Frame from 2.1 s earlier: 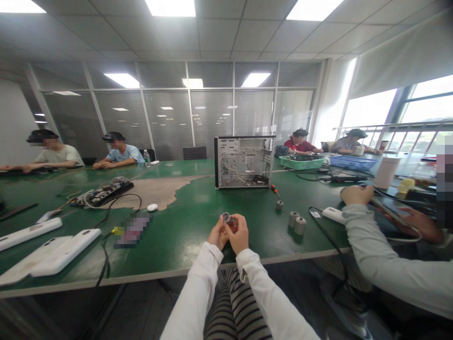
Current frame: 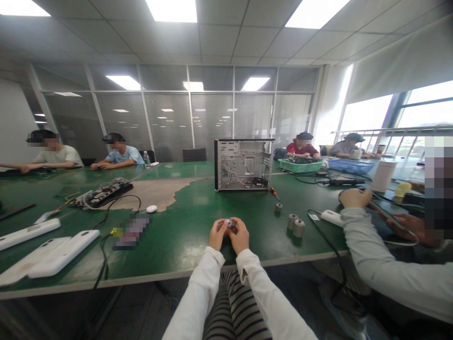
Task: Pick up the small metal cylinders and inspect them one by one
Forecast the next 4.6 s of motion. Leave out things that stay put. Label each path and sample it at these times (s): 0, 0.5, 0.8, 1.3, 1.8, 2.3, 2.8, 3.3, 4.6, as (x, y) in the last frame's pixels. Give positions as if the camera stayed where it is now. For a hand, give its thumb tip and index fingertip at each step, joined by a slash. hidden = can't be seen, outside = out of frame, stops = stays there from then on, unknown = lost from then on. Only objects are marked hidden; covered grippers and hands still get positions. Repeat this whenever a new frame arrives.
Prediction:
small metal cylinder: (229, 224) (226, 222) (222, 221) (227, 227) (224, 226) (225, 229) (226, 228) (218, 228) (238, 229)
left hand: (227, 223)/(226, 221) (232, 230)/(221, 218) (228, 227)/(217, 218) (222, 225)/(223, 228) (222, 233)/(223, 226) (229, 235)/(228, 228) (228, 235)/(226, 227) (220, 232)/(217, 224) (224, 235)/(223, 223)
right hand: (230, 229)/(230, 220) (232, 232)/(231, 218) (228, 230)/(228, 219) (224, 232)/(226, 226) (226, 233)/(226, 225) (230, 226)/(228, 224) (233, 225)/(232, 223) (233, 233)/(232, 233) (239, 233)/(239, 223)

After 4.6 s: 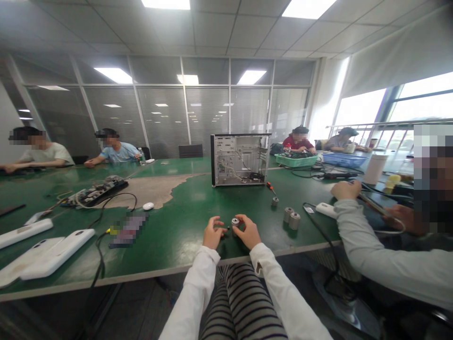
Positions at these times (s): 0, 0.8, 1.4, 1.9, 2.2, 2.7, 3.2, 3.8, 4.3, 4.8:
small metal cylinder: (236, 224) (301, 226) stops
small metal cylinder: (288, 214) (288, 214) (288, 214) (288, 214) (288, 214) (288, 214) (288, 213) (265, 212) (224, 223) (226, 224)
left hand: (221, 230)/(220, 219) (222, 230)/(221, 219) (222, 230)/(221, 219) (222, 230)/(222, 219) (222, 230)/(222, 219) (222, 230)/(222, 219) (222, 230)/(222, 219) (222, 230)/(222, 219) (224, 228)/(222, 216) (227, 227)/(230, 217)
right hand: (237, 228)/(236, 218) (299, 228)/(306, 220) (232, 231)/(226, 230) (293, 220)/(293, 217) (303, 220)/(302, 219) (302, 221)/(301, 220) (289, 211)/(289, 206) (266, 212)/(264, 209) (233, 226)/(226, 212) (236, 224)/(233, 217)

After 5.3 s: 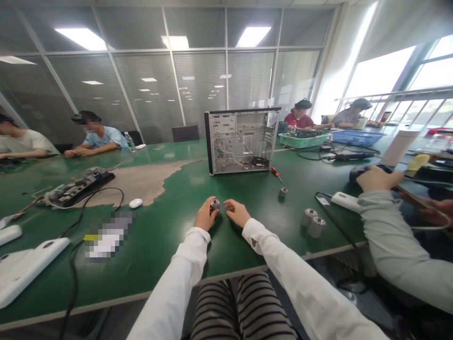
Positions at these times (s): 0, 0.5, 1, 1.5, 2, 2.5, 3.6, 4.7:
small metal cylinder: (214, 207) (210, 199) (214, 197) (216, 198) (210, 198) (213, 203) (219, 202) (219, 205)
left hand: (217, 212)/(217, 199) (213, 202)/(212, 195) (210, 193)/(212, 196) (212, 197)/(218, 199) (201, 194)/(217, 199) (219, 209)/(210, 198) (214, 209)/(218, 196) (220, 210)/(219, 203)
right hand: (230, 214)/(224, 205) (223, 203)/(218, 195) (218, 204)/(216, 192) (219, 201)/(216, 192) (226, 194)/(224, 190) (221, 202)/(218, 199) (222, 199)/(221, 196) (220, 202)/(220, 205)

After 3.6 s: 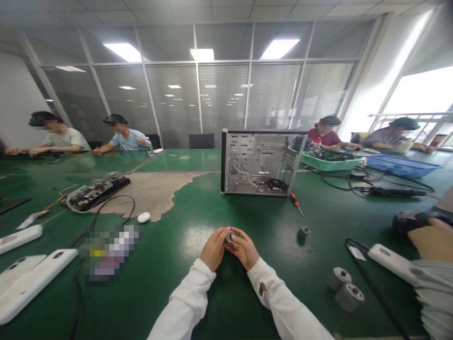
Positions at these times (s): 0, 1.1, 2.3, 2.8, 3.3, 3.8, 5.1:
small metal cylinder: (230, 237) (229, 241) (230, 243) (230, 243) (229, 243) (238, 247) (324, 263)
right hand: (233, 237)/(232, 229) (231, 239)/(230, 240) (244, 239)/(242, 239) (262, 237)/(256, 234) (261, 238)/(256, 234) (239, 253)/(235, 241) (255, 249)/(250, 250)

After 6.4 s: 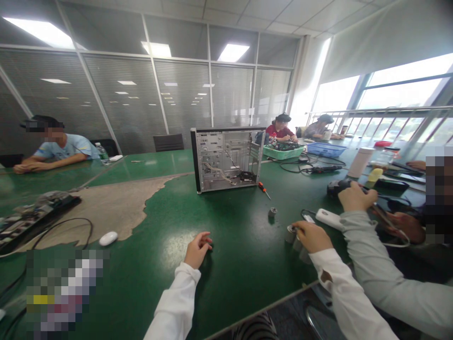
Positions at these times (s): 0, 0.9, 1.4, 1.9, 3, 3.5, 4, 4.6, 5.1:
small metal cylinder: (305, 255) (308, 253) (299, 259) (210, 242) (202, 236) (203, 233) (204, 234) (206, 232) (201, 231)
left hand: (208, 245)/(210, 234) (208, 246)/(210, 236) (208, 245)/(210, 235) (201, 243)/(201, 230) (203, 237)/(196, 230) (197, 233)/(195, 233) (198, 231)/(196, 233) (202, 233)/(204, 232) (194, 231)/(203, 232)
right hand: (300, 230)/(293, 226) (306, 246)/(307, 234) (296, 257)/(296, 244) (211, 250)/(208, 232) (215, 229)/(215, 225) (208, 240)/(207, 233) (208, 241)/(207, 232) (210, 235)/(209, 230) (217, 226)/(215, 224)

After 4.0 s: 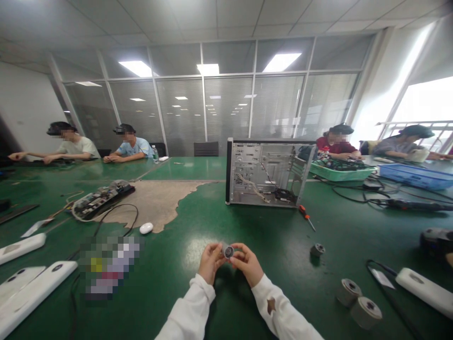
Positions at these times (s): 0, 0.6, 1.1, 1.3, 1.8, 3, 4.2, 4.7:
small metal cylinder: (228, 251) (230, 249) (226, 247) (222, 244) (218, 247) (232, 258) stops
left hand: (222, 245)/(220, 246) (226, 248)/(228, 247) (218, 243)/(227, 247) (213, 240)/(226, 245) (211, 241)/(224, 240) (235, 273)/(233, 243) (232, 264)/(233, 253) (230, 262)/(232, 252)
right hand: (232, 260)/(232, 248) (235, 254)/(234, 246) (243, 246)/(241, 242) (245, 245)/(243, 241) (244, 246)/(242, 242) (237, 255)/(236, 246) stops

